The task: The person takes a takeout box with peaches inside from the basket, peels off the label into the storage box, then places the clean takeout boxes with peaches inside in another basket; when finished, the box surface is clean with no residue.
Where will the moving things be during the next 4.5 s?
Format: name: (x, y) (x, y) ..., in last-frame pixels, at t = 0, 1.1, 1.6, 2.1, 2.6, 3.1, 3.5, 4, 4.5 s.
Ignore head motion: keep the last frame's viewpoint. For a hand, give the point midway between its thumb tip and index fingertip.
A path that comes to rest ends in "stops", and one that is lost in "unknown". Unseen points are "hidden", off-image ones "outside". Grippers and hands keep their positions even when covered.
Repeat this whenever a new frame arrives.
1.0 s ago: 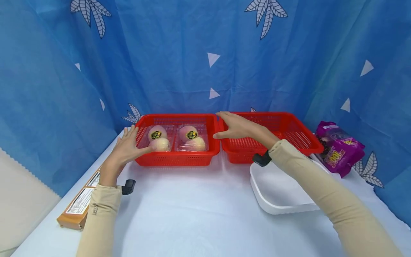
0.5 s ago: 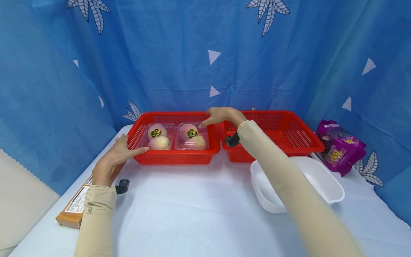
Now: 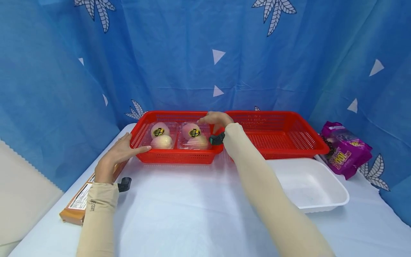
clear plastic box of two peaches: (195, 137) (192, 136) (195, 133) (196, 121) (200, 119) (201, 139) (208, 166) (216, 186) (215, 190)
black and gold sticker label: (195, 133) (191, 132) (190, 130) (193, 115) (197, 115) (200, 138) (209, 166) (220, 186) (218, 187)
right hand: (201, 121) (198, 129) (199, 128) (206, 115) (211, 113) (213, 132) (219, 155) (225, 170) (218, 173)

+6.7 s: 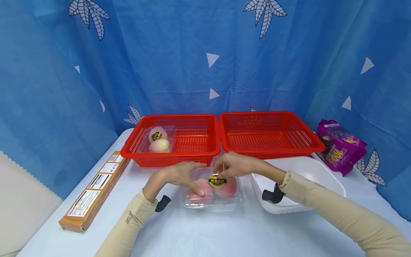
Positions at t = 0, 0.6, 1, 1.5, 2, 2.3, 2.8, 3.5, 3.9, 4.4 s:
black and gold sticker label: (218, 181) (217, 181) (217, 180) (220, 176) (238, 172) (253, 169) (268, 178) (273, 186) stops
right hand: (216, 178) (216, 178) (217, 177) (221, 173) (239, 168) (253, 166) (268, 175) (270, 183) stops

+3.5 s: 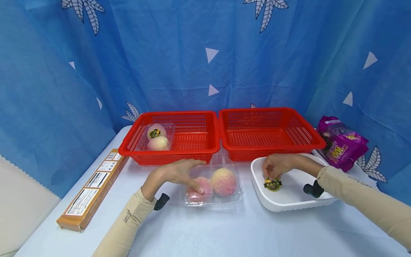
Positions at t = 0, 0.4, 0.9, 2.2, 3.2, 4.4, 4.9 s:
clear plastic box of two peaches: (213, 185) (213, 185) hidden (213, 185) (214, 186) (218, 196) (222, 199)
right hand: (270, 181) (270, 183) (271, 184) (248, 164) (213, 168) (225, 179) (231, 180)

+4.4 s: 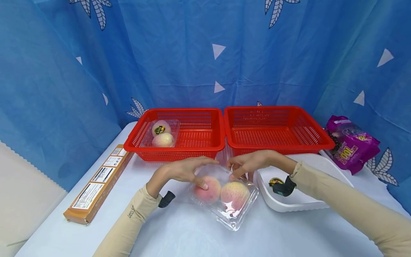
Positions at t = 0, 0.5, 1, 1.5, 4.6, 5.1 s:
clear plastic box of two peaches: (223, 195) (226, 198) (233, 194) (247, 185) (284, 133) (284, 132)
left hand: (213, 178) (218, 173) (215, 151) (218, 148) (232, 139) (232, 140)
right hand: (230, 178) (236, 179) (244, 181) (265, 175) (299, 128) (298, 127)

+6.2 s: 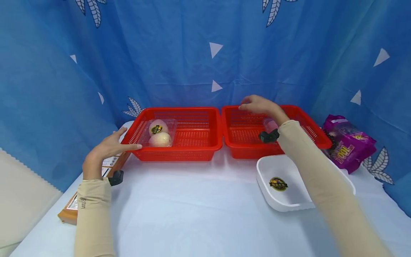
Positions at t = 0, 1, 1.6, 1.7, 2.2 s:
right hand: (241, 107) (184, 116) (171, 125) (172, 125) unknown

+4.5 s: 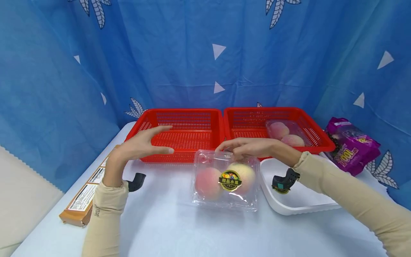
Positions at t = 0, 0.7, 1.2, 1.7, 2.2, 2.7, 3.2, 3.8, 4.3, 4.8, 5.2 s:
clear plastic box of two peaches: (225, 180) (229, 188) stops
black and gold sticker label: (230, 181) (233, 187) (231, 183) (230, 183) (230, 183) (230, 183) (232, 181) (281, 175) (307, 184) stops
left hand: (171, 141) (216, 180) stops
right hand: (225, 157) (228, 167) (227, 168) (231, 175) (232, 179) (231, 180) (233, 176) (283, 171) (307, 182) (307, 184) (310, 184)

